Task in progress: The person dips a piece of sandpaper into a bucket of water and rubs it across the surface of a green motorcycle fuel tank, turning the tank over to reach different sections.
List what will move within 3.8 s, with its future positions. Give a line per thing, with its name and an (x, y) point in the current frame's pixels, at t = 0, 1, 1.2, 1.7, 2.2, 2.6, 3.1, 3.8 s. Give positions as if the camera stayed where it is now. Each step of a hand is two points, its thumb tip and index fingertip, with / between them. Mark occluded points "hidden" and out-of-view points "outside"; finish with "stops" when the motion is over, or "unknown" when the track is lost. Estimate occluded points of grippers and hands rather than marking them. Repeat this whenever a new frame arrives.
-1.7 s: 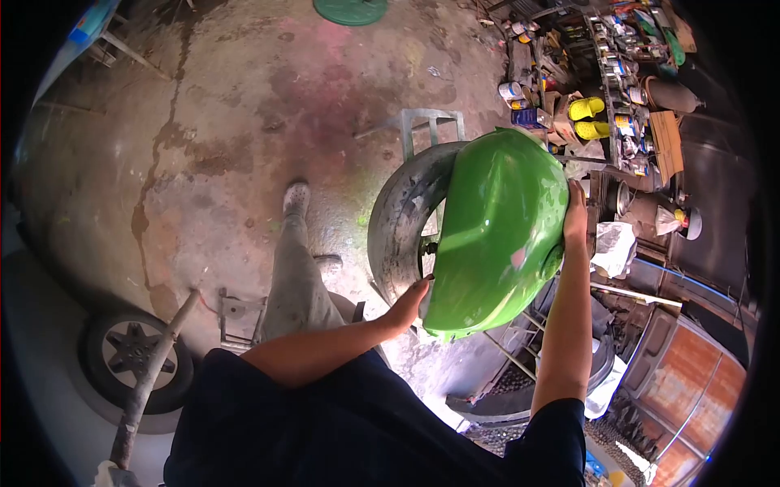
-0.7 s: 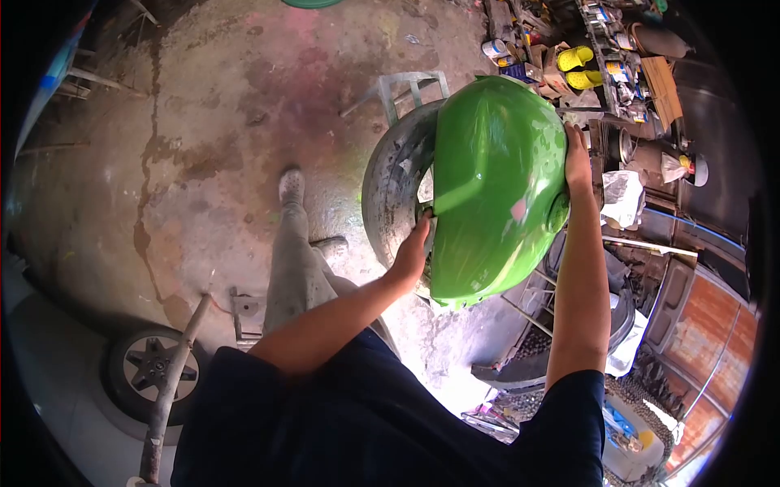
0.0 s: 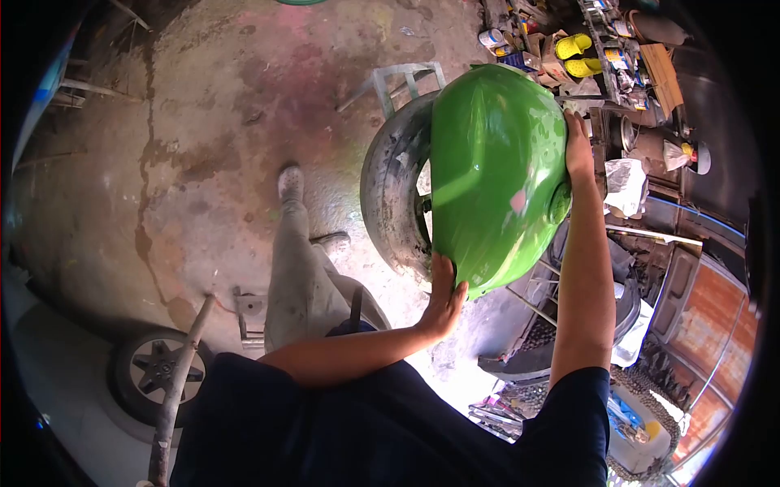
dark sandpaper piece: (450, 270) (468, 213) (448, 279) (550, 280) (492, 351) (455, 299) (470, 272) (439, 281)
green motorcycle fuel tank: (497, 179) (493, 181) (493, 183) (584, 236) (560, 256) (495, 210) (494, 209) (493, 201)
left hand: (464, 282)/(443, 252) (482, 253)/(481, 209) (448, 311)/(459, 276) (546, 297)/(556, 270) (615, 196)/(614, 194) (583, 168)/(585, 165) stops
right hand: (568, 125)/(565, 108) (562, 116)/(571, 108) (566, 112)/(575, 111) (575, 292)/(579, 255) (490, 354)/(489, 344) (464, 285)/(456, 304) (483, 258)/(463, 272) (453, 280)/(436, 278)

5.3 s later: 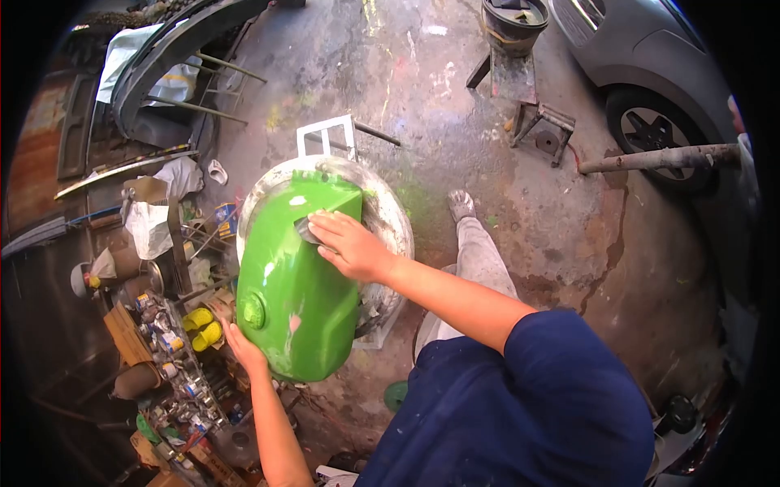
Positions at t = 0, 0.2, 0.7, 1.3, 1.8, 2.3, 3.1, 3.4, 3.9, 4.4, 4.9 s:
dark sandpaper piece: (310, 228) (347, 200) (337, 219) (302, 281) (318, 285) (359, 224) (281, 380) (282, 343) (254, 354) (274, 379) (278, 361)
green motorcycle fuel tank: (299, 278) (298, 276) (299, 276) (299, 277) (300, 280) (300, 282) (290, 301) (287, 319) (288, 311) (282, 318) (284, 318)
right hand: (326, 245)/(318, 220) (351, 218)/(350, 194) (339, 242)/(339, 210) (312, 316)/(306, 278) (315, 314)/(323, 273) (345, 230)/(361, 217) (311, 390)/(278, 379) (309, 361)/(279, 346) (265, 372)/(248, 347) (301, 392)/(276, 386) (310, 374)/(282, 371)

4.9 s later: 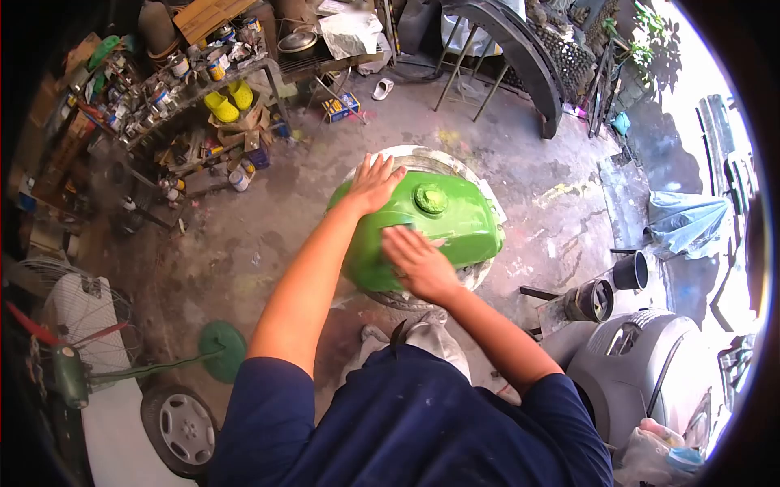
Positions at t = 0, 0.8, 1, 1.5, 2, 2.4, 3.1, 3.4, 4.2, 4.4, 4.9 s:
dark sandpaper piece: (400, 235) (372, 257) (387, 239) (433, 281) (371, 244) (363, 232) (346, 184) (356, 188) (377, 204) (378, 195) (363, 243)
right hand: (396, 270)/(386, 240) (386, 285)/(365, 263) (384, 278)/(369, 251) (447, 258)/(428, 265) (464, 168)/(463, 161) (451, 170)/(455, 161) unknown

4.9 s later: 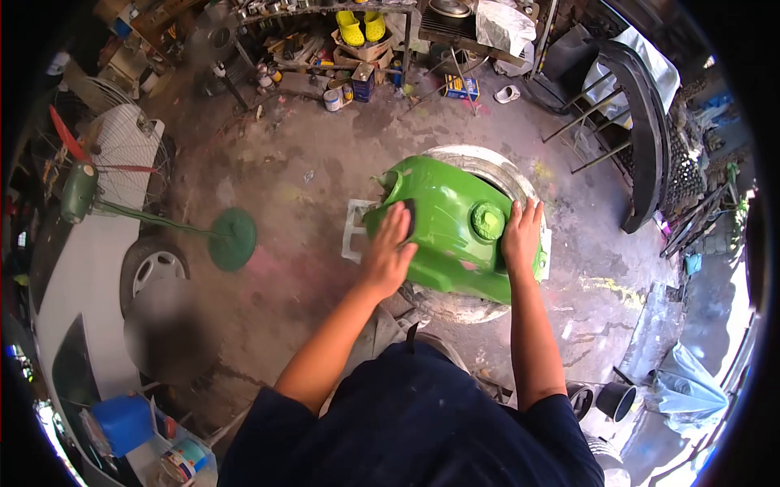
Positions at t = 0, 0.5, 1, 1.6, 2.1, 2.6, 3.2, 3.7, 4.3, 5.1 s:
dark sandpaper piece: (405, 219) (389, 224) (375, 222) (437, 212) (423, 214) (430, 208) (454, 180) (456, 207) (469, 201) (469, 199)
green motorcycle fuel tank: (453, 231) (451, 229) (452, 228) (451, 230) (448, 230) (446, 230) (469, 235) (474, 239) (474, 241) (464, 246)
left hand: (413, 243)/(406, 211) (390, 243)/(390, 213) (378, 241)/(374, 214) (439, 235)/(432, 202) (433, 237)/(418, 200) (439, 228)/(428, 192) (460, 194)/(454, 162) (457, 232)/(458, 192) (445, 209)/(476, 198) (450, 190)/(488, 196)

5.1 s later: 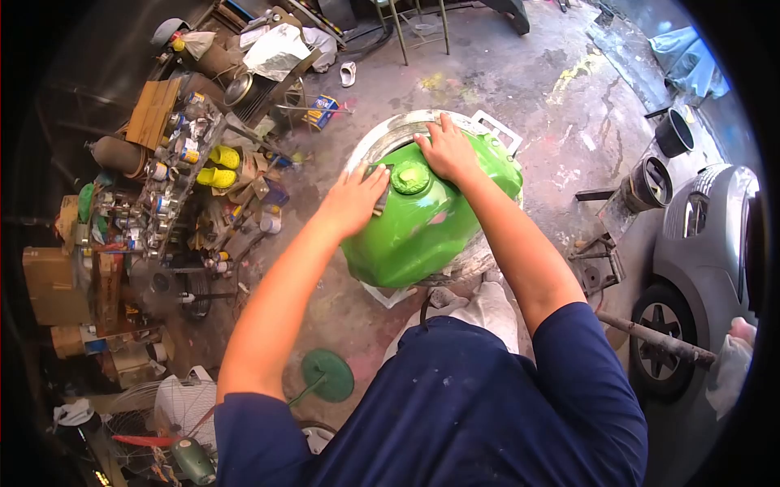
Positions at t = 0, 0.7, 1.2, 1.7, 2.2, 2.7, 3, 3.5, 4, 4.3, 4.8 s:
dark sandpaper piece: (380, 191) (378, 184) (376, 178) (375, 185) (389, 214) (388, 217) (374, 216) (377, 212) (380, 222) (386, 212) (379, 205)
left hand: (363, 204)/(387, 172) (370, 194)/(385, 167) (382, 194)/(379, 167) (379, 204)/(383, 173) (390, 246)/(399, 211) (388, 244)/(394, 210) (372, 242)/(374, 208) (400, 231)/(382, 200) (406, 234)/(387, 207) (414, 226)/(393, 197) (403, 213)/(380, 189)

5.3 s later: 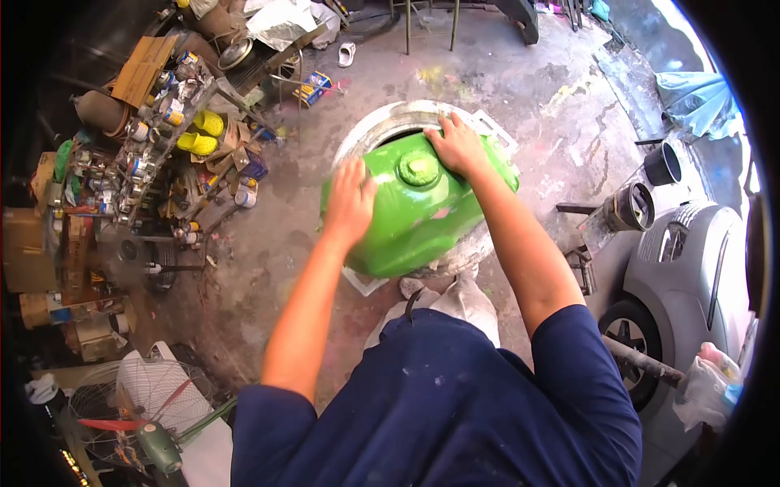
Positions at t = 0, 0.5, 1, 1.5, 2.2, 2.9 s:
dark sandpaper piece: (357, 174) (356, 210) (364, 252) (368, 215) (375, 209) (381, 167)
left hand: (374, 185)/(358, 158) (378, 225)/(360, 193) (386, 259)/(362, 229) (388, 233)/(372, 201) (400, 231)/(381, 195) (401, 181)/(386, 149)

